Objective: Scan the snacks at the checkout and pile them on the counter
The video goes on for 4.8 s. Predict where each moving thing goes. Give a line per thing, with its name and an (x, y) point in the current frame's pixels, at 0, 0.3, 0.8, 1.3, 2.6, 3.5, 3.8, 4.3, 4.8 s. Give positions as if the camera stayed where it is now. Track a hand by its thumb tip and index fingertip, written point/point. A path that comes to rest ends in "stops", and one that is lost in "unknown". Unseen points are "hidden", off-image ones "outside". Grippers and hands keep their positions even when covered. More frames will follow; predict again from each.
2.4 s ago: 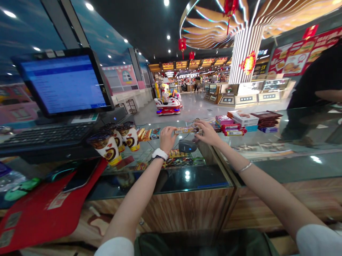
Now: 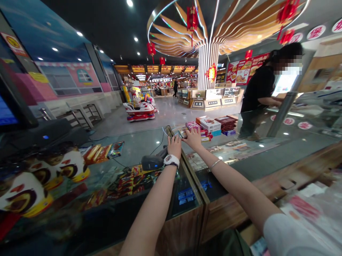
blue snack packet: (116, 149) (116, 149) (116, 149) (116, 149) (116, 149) (116, 149) (116, 149) (116, 149) (120, 167)
left hand: (179, 143)/(183, 139) (179, 143)/(183, 138) (179, 143)/(183, 140) (179, 143)/(182, 140) (147, 156)/(147, 147) (115, 167)/(117, 156) (113, 167)/(116, 157) (114, 167)/(117, 159) (119, 177)/(116, 172)
right hand: (182, 138)/(186, 133) (182, 137)/(186, 134) (189, 144)/(184, 140) (189, 145)/(183, 140) (165, 149)/(159, 143) (122, 167)/(118, 157) (125, 163)/(120, 154) (125, 166)/(118, 162) (122, 179)/(115, 175)

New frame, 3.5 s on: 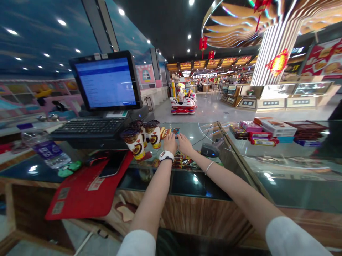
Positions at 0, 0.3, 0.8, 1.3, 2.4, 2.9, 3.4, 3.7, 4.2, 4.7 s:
blue snack packet: (175, 132) (175, 132) (175, 132) (181, 142) (207, 128) (212, 127) (213, 126) (213, 129) (210, 129) (205, 126)
left hand: (175, 142)/(175, 135) (173, 141)/(175, 135) (174, 142)/(175, 137) (178, 150)/(175, 145) (195, 135)/(198, 130) (201, 135)/(205, 126) (201, 132)/(205, 125) (202, 133)/(205, 126) (202, 133)/(204, 128) (194, 130)/(194, 126)
right hand: (179, 143)/(177, 136) (181, 141)/(177, 133) (182, 144)/(176, 139) (181, 151)/(175, 147) (217, 136)/(215, 121) (224, 133)/(218, 123) (219, 133)/(215, 124) (221, 131)/(216, 126) (220, 132)/(216, 127) (219, 140)/(209, 133)

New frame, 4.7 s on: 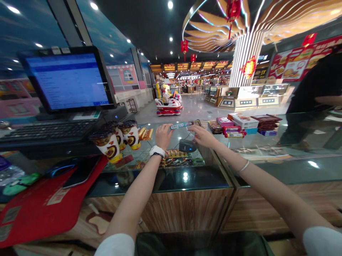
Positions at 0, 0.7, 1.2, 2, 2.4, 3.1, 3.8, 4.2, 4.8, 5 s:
blue snack packet: (182, 125) (182, 127) (178, 128) (175, 130) (175, 130) (177, 129) (179, 128) (180, 128) (188, 129) (190, 130)
handheld barcode scanner: (188, 146) (188, 146) (194, 131) (190, 135) (189, 135) (183, 143) stops
left hand: (173, 129)/(173, 126) (173, 131)/(174, 127) (173, 131)/(173, 128) (168, 133)/(169, 132) (168, 133)/(169, 132) (168, 133)/(169, 132) (170, 132)/(171, 131) (171, 132)/(172, 130) (178, 132)/(179, 130) (178, 132)/(180, 130)
right hand: (196, 137)/(186, 132) (197, 148)/(187, 143) (196, 142)/(192, 131) (194, 143)/(192, 138) (194, 143)/(192, 138) (193, 148)/(185, 141) (196, 144)/(186, 141) (198, 145)/(186, 140) (198, 135)/(196, 126) (200, 134)/(197, 129)

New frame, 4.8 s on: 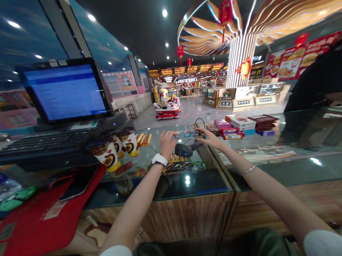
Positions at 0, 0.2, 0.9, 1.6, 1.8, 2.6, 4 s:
blue snack packet: (186, 134) (189, 134) (216, 124) stops
left hand: (177, 137)/(178, 135) (177, 137)/(179, 135) (205, 134)/(207, 126) (213, 141)/(213, 142) (212, 140)/(212, 141) (208, 139)/(205, 139) (206, 136)/(207, 127)
right hand: (197, 139)/(194, 130) (198, 138)/(196, 132) (215, 129)/(221, 127) (212, 126)/(218, 121) (210, 129)/(215, 125) (216, 133)/(213, 129) (211, 134)/(207, 125)

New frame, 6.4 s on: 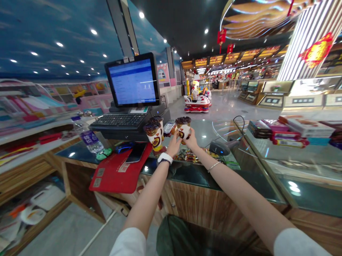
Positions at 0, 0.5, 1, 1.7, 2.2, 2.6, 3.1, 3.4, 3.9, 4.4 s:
white and yellow snack cup: (184, 129) (196, 124) (194, 124) (192, 124) (192, 121) stops
orange snack bar: (184, 128) (183, 129) (184, 133) (179, 144) (194, 135) (221, 132) (234, 126) (232, 127) (233, 129) (224, 126)
left hand: (180, 139)/(178, 129) (186, 135)/(187, 130) (187, 137)/(188, 132) (176, 149)/(177, 145) (189, 144)/(191, 135) (211, 138)/(219, 131) (226, 131)/(232, 124) (222, 132)/(229, 126) (221, 133)/(230, 128) (216, 131)/(223, 125)
right hand: (182, 139)/(188, 128) (194, 133)/(199, 122) unknown

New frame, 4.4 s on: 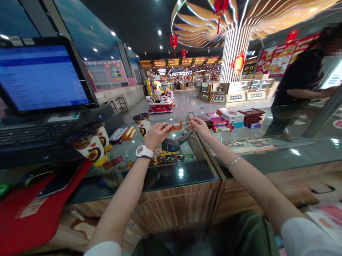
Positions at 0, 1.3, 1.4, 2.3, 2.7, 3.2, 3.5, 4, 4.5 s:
handheld barcode scanner: (170, 145) (170, 145) (170, 145) (170, 145) (171, 145) (187, 129) (193, 123) (189, 127) (189, 127)
left hand: (167, 132)/(173, 125) (171, 134)/(177, 126) (172, 134)/(177, 126) (169, 132)/(171, 127) (167, 133)/(169, 127) (164, 133)/(166, 127) stops
right hand: (190, 120)/(191, 120) (184, 125)/(185, 127) (184, 125)/(185, 127) (188, 137)/(182, 132) (187, 146)/(175, 140) (189, 138)/(184, 129) (195, 132)/(193, 127) (193, 136)/(192, 133) (193, 136)/(192, 132)

